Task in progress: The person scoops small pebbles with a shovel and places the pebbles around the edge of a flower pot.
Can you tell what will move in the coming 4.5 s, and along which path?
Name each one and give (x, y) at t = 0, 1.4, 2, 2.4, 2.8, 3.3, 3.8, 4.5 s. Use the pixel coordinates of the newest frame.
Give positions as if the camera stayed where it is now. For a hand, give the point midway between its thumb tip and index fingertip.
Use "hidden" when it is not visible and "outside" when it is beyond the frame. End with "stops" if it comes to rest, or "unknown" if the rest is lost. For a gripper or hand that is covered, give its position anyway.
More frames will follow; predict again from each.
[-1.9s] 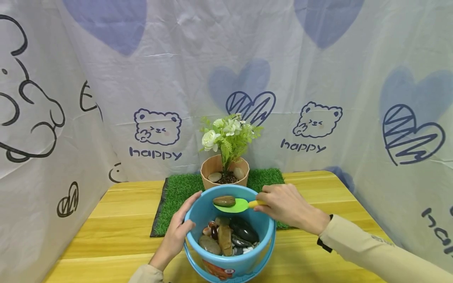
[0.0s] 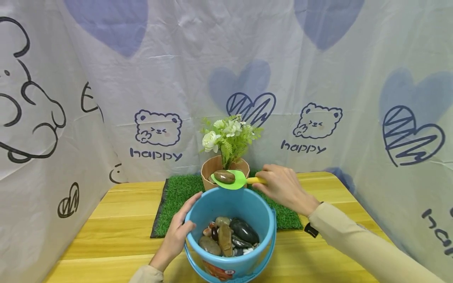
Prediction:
green toy shovel with yellow handle: (238, 180) (229, 179) (230, 176) (232, 171) (232, 172) (236, 187) (237, 197) (242, 214)
right hand: (251, 182) (238, 176) (244, 172) (248, 173) (249, 178) (254, 193) (255, 200) (257, 210)

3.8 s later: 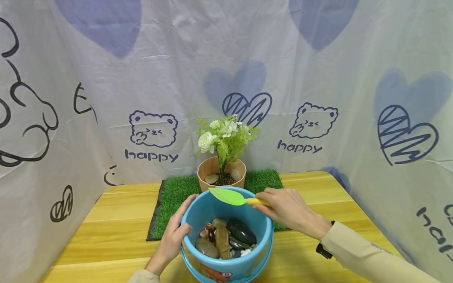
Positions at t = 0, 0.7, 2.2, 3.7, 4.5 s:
green toy shovel with yellow handle: (234, 198) (239, 215) (243, 240) (236, 218) (228, 215)
long tan stone: (222, 241) (222, 241) (222, 232) (216, 219) (212, 216)
right hand: (252, 200) (254, 211) (257, 224) (247, 211) (240, 208)

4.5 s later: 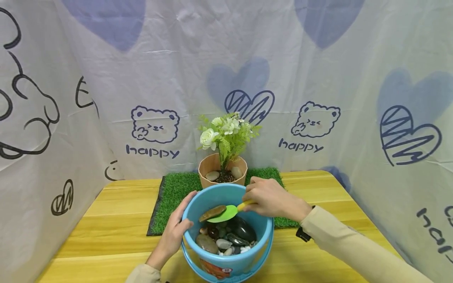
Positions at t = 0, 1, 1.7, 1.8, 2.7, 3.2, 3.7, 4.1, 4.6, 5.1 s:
green toy shovel with yellow handle: (229, 212) (231, 206) (235, 196) (236, 194) (233, 172) (228, 176) (226, 173) stops
long tan stone: (212, 213) (211, 201) (215, 189) (217, 186) (217, 167) (215, 175) stops
right hand: (240, 205) (246, 201) (251, 194) (251, 191) (243, 172) (235, 172) stops

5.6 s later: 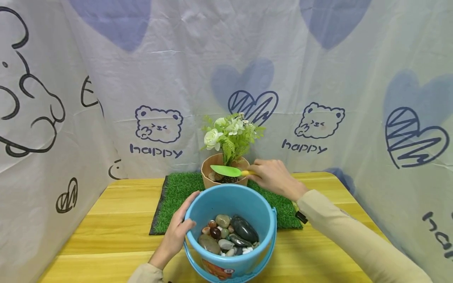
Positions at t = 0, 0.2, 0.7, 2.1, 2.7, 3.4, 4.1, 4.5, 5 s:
green toy shovel with yellow handle: (231, 171) (231, 174) (235, 182) (239, 200) (242, 221) (248, 236) (243, 226) (243, 225) (243, 215)
large black stone: (243, 230) (243, 230) (243, 230) (243, 230) (243, 230) (243, 230) (242, 219) (242, 219) (246, 231)
right hand: (244, 174) (245, 177) (249, 186) (256, 204) (261, 219) (260, 227) (253, 221) (253, 220) (254, 213)

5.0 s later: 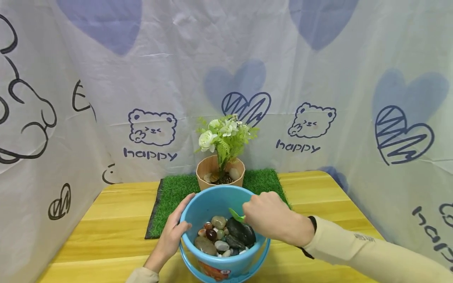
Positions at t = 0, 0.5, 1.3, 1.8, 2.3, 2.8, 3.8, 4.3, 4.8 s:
green toy shovel with yellow handle: (237, 215) (241, 233) (238, 226) (239, 220) (236, 215) (234, 212) (231, 211) stops
large black stone: (241, 231) (239, 226) (233, 219) (232, 214) (229, 210) (225, 208) (221, 205) (219, 203) (218, 203)
right hand: (248, 213) (249, 222) (253, 217) (250, 216) (249, 213) (247, 210) (244, 204) (243, 199) (244, 198)

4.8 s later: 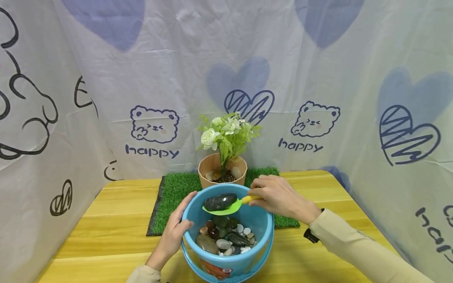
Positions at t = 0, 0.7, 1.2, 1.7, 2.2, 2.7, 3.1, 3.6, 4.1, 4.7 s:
green toy shovel with yellow handle: (232, 208) (232, 204) (232, 201) (232, 186) (233, 174) stops
large black stone: (220, 202) (219, 195) (219, 191) (220, 177) (224, 166) (214, 174) (212, 178) stops
right hand: (246, 197) (247, 195) (247, 193) (246, 181) (244, 170) (238, 172) (242, 169) (247, 167) (245, 170) (245, 177)

